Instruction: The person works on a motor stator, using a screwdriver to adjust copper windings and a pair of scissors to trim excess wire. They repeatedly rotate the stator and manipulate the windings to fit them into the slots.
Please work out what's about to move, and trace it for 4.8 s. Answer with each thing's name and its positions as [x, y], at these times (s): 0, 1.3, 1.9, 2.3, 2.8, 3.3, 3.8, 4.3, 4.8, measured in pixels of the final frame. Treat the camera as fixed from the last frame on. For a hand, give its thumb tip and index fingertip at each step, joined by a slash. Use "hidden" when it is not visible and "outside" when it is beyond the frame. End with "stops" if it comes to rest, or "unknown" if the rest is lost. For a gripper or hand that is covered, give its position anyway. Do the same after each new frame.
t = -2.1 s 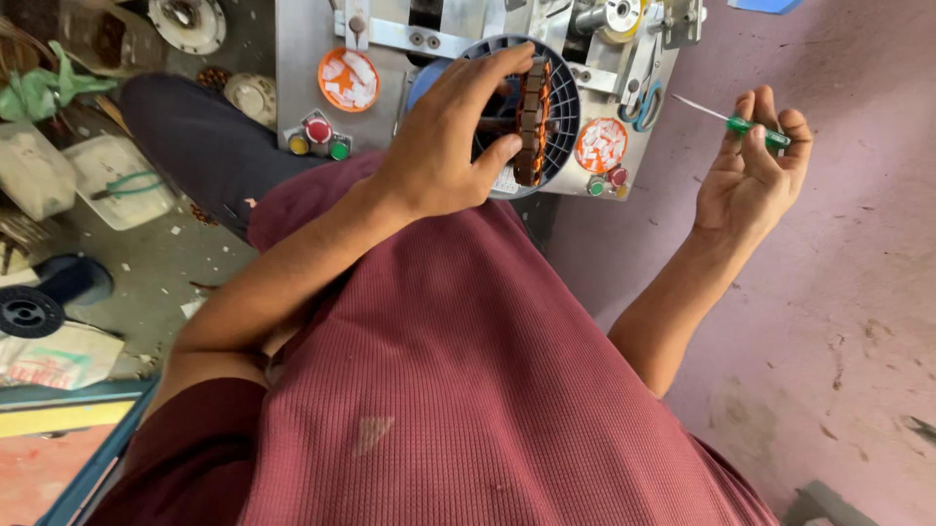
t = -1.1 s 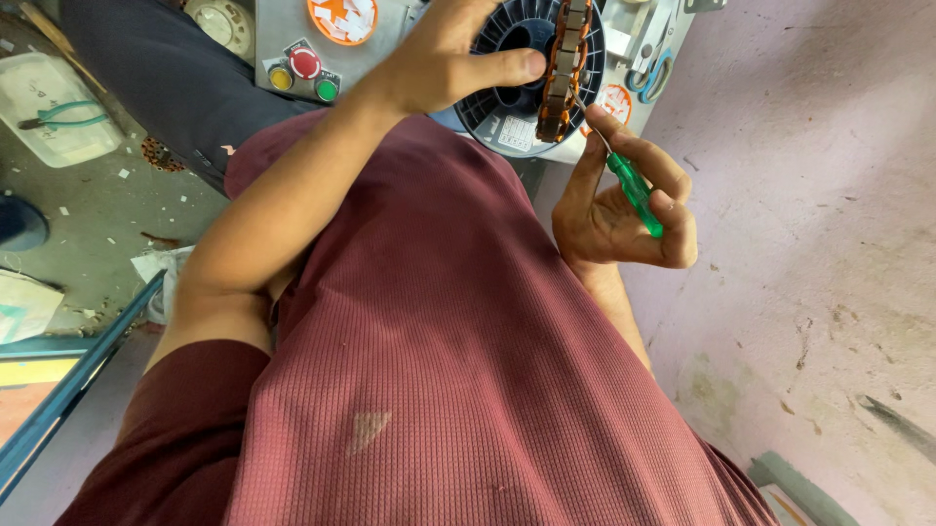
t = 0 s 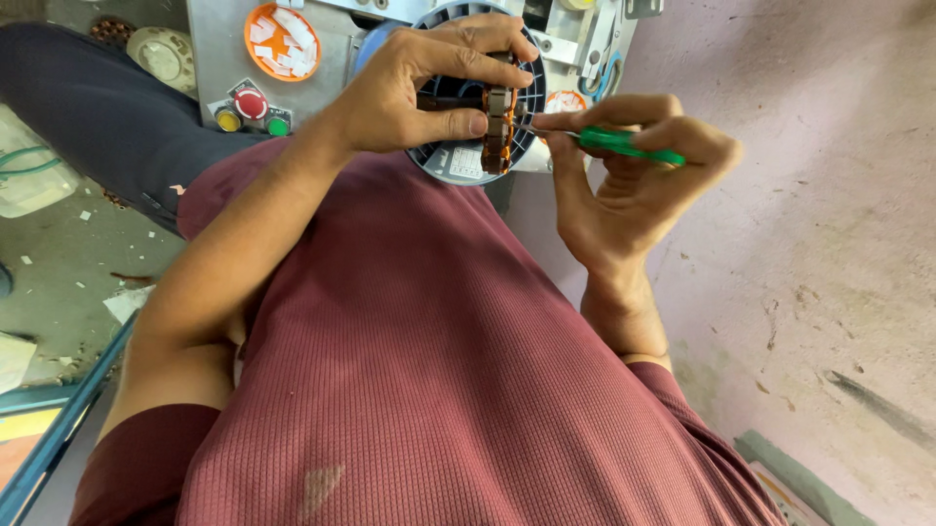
copper-wound motor stator with shaft: [500, 108] [502, 99] [502, 99] [502, 99] [502, 99] [502, 99] [481, 82] [488, 92] [499, 94]
green-handled screwdriver: [600, 139] [614, 143] [584, 145] [618, 153] [583, 227] [543, 187] [530, 160] [525, 144] [570, 112]
small white insulation paper piece: hidden hidden hidden [607, 129] [527, 196] [491, 136] [489, 97] [487, 98] [504, 106]
left hand: [490, 135]/[521, 85] [367, 27]/[355, 22] [333, 35]/[333, 21] [471, 145]/[479, 122] [520, 200]/[515, 190] [473, 138]/[467, 118] [451, 93]/[490, 54] [471, 101]/[488, 45] [479, 129]/[501, 52]
right hand: [560, 126]/[647, 136] [606, 125]/[605, 118] [574, 144]/[582, 133] [612, 138]/[620, 128] [528, 189]/[546, 184] [501, 135]/[516, 125] [494, 104]/[503, 97] [496, 105]/[496, 102] [512, 102]/[520, 87]

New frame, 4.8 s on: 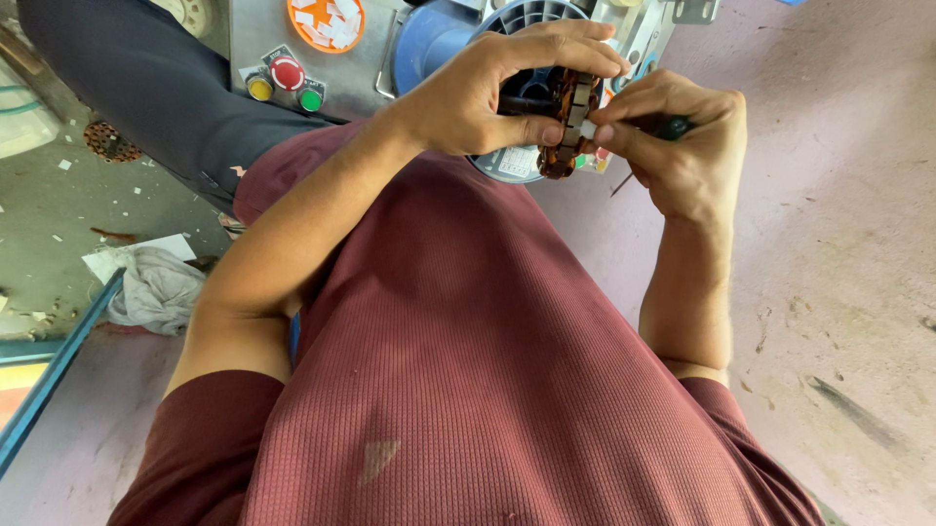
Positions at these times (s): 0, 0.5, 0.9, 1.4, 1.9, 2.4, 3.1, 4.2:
copper-wound motor stator with shaft: [572, 111] [577, 121] [570, 108] [571, 113] [575, 121] [575, 127] [587, 119] [603, 119]
green-handled screwdriver: [657, 145] [660, 139] [650, 138] [682, 177] [653, 198] [706, 139] [711, 150] [592, 146]
left hand: [562, 151]/[602, 80] [570, 154]/[608, 80] [566, 163]/[607, 41] [565, 184]/[619, 66] [573, 136]/[610, 100] [582, 131]/[611, 96] [573, 121]/[611, 85] [593, 111]/[621, 61]
right hand: [596, 127]/[609, 113] [590, 124]/[614, 120] [618, 104]/[660, 63] [663, 159]/[768, 161] [621, 160]/[702, 210] [659, 110]/[797, 113] [744, 109]/[754, 101] [576, 137]/[587, 138]

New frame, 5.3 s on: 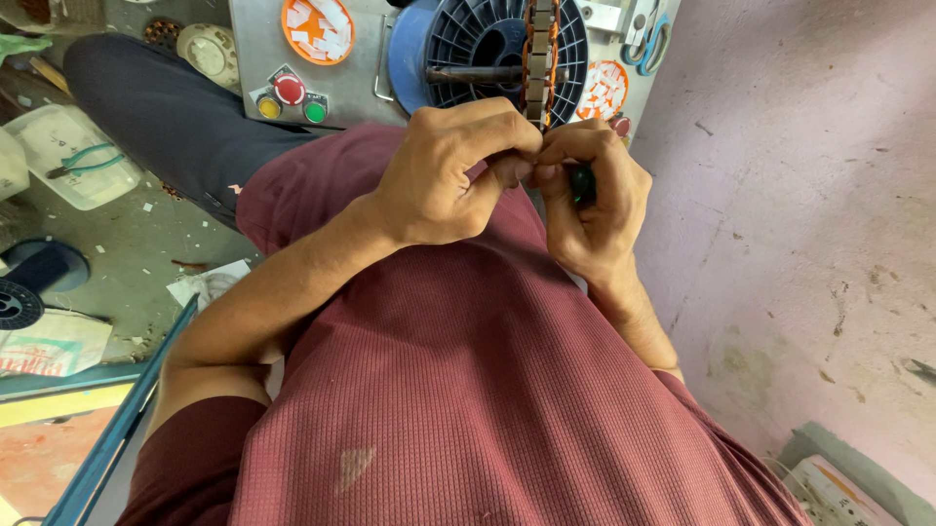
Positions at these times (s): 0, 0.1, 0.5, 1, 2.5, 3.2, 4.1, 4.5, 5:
copper-wound motor stator with shaft: [540, 64] [540, 64] [522, 84] [523, 87] [539, 92] [525, 89] [535, 92] stops
green-handled screwdriver: [582, 183] [586, 172] [593, 157] [575, 145] [617, 71] [639, 152] [662, 124] [620, 60] [714, 114]
small white insulation paper piece: [532, 165] [537, 148] [545, 101] [536, 96] [537, 107] hidden hidden hidden hidden
left hand: [522, 159]/[528, 152] [528, 148]/[531, 135] [510, 104]/[537, 42] [523, 115]/[542, 39] [527, 128]/outside [534, 157]/[549, 26] [523, 101]/[549, 61] [521, 112]/[545, 42] [511, 108]/[539, 16]
right hand: [541, 148]/[550, 147] [548, 135]/[558, 137] [551, 105]/[566, 100] [544, 103]/[553, 97] [558, 93]/[578, 68] [599, 133]/[724, 142] [604, 92]/[749, 102] [578, 78]/[701, 17] [723, 55]/[728, 45]

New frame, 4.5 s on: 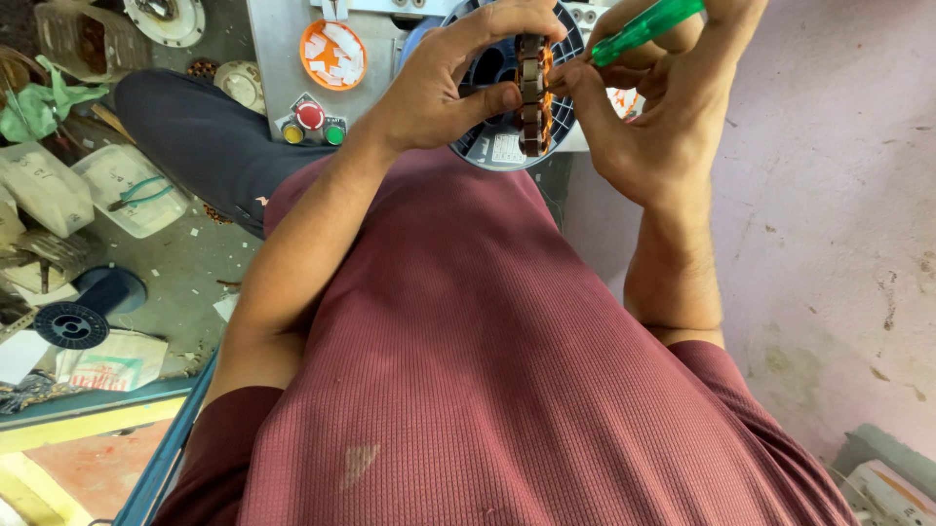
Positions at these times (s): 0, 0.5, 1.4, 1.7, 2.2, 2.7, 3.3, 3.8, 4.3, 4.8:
green-handled screwdriver: [614, 47] [724, 98] [648, 104] [641, 134] [604, 176] [602, 150] [582, 147] [586, 147] [572, 126] [610, 79]
small white insulation paper piece: hidden hidden hidden [627, 101] [537, 147] [545, 106] [544, 98] [550, 102] [539, 98] [548, 97]
left hand: [521, 107]/[542, 38] [512, 105]/[535, 13] [499, 74]/[500, 43] [553, 156]/[555, 116] [529, 147]/[523, 139] [515, 102]/[505, 74] [524, 120]/[542, 60] [528, 125]/[546, 72] [527, 99]/[546, 64] [522, 122]/[549, 55]
right hand: [576, 69]/outside [730, 38]/[734, 27] [636, 102]/[642, 88] [643, 104]/[642, 101] [541, 139]/[554, 135] [556, 109]/[566, 103] [549, 105]/[562, 101] [556, 111]/[566, 111] [547, 101]/[547, 98] [550, 88]/[562, 75]

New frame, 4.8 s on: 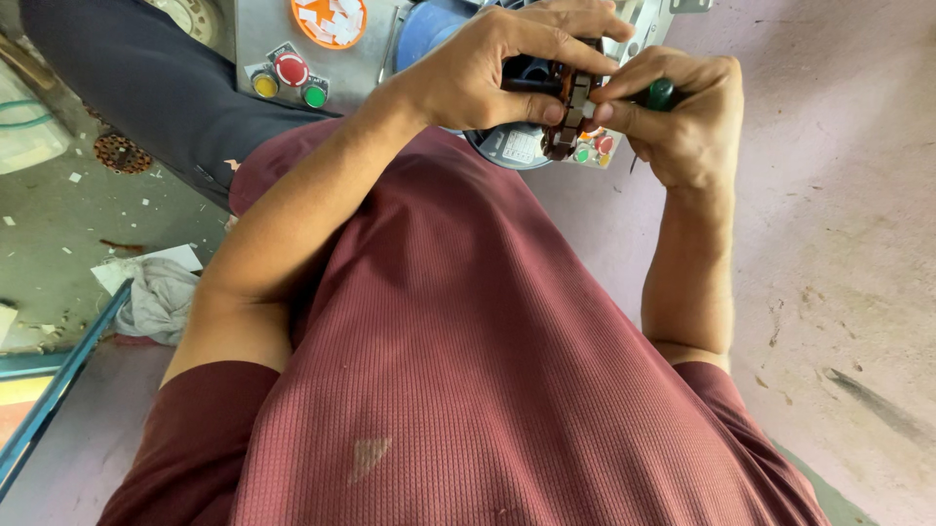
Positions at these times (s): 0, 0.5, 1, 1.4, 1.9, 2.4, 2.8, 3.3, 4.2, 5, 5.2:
copper-wound motor stator with shaft: [572, 96] [570, 91] [568, 87] [585, 79] [584, 98] [588, 95] [592, 91] [596, 88] [632, 88] [700, 91] [700, 91]
green-handled screwdriver: [652, 107] [648, 79] [688, 125] [683, 160] [655, 161] [703, 118] [691, 109] [672, 104] [739, 135] [641, 130] [693, 133]
small white insulation paper piece: [589, 110] [569, 101] hidden hidden hidden hidden hidden hidden hidden hidden hidden
left hand: [561, 129]/[611, 70] [562, 109]/[609, 44] [563, 160]/[603, 39] [576, 137]/[609, 21] [573, 113]/[596, 72] [581, 91]/[604, 63] [578, 98]/[583, 74] [585, 95]/[603, 78] [580, 88]/[609, 11] [542, 128]/[556, 82] [603, 160]/[628, 117]
right hand: [593, 101]/[608, 92] [587, 88]/[614, 79] [722, 101]/[746, 83] [641, 135]/[749, 163] [622, 128]/[686, 180] [649, 93]/[765, 119] [639, 94]/[765, 100] [633, 104]/[766, 69] [767, 96]/[784, 84] [626, 112]/[637, 104] [664, 105]/[668, 112]

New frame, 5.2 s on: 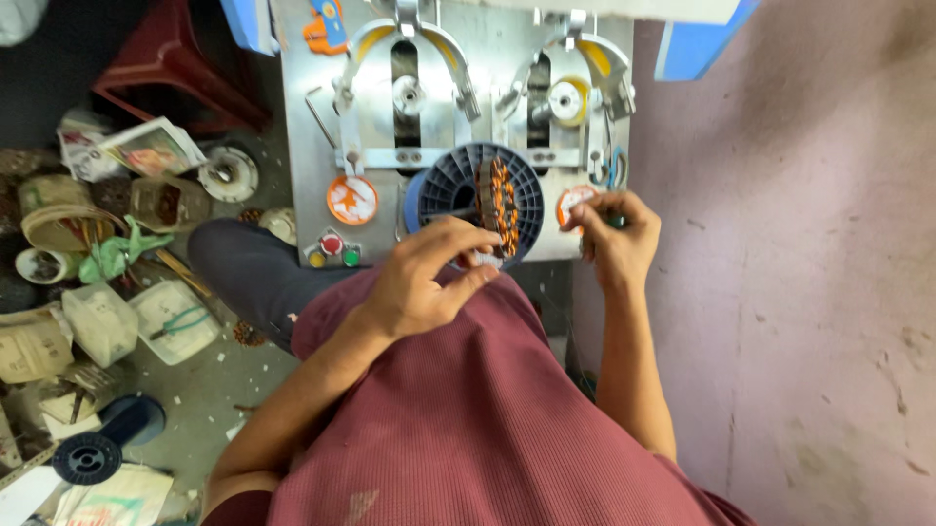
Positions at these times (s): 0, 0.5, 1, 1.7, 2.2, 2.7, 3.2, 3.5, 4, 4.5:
copper-wound motor stator with shaft: [497, 206] [497, 206] [497, 206] [483, 230] [476, 227] stops
green-handled screwdriver: [613, 222] [572, 265] [548, 274] [551, 266] [534, 258] [543, 221] [552, 206] [549, 201] [591, 197] [561, 250]
small white insulation paper piece: hidden [520, 256] [509, 262] [509, 232] [500, 229] [504, 229] [507, 229] [496, 237] hidden hidden
left hand: [495, 270]/[493, 239] [513, 261]/[507, 251] [501, 264]/[505, 256] [493, 244]/[506, 209] [493, 232]/[507, 206] [493, 231]/[508, 204] [492, 252]/[509, 200] [490, 256]/[506, 192] [488, 229]/[498, 197] [512, 272]/[502, 185]
right hand: [579, 209]/[586, 213] [531, 261]/[539, 252] [520, 257]/[516, 254] [516, 236]/[520, 228] [509, 233]/[508, 230] [509, 225]/[506, 214] [511, 228]/[513, 213] [504, 226]/[511, 212] [600, 194]/[626, 170] [540, 239]/[611, 239]

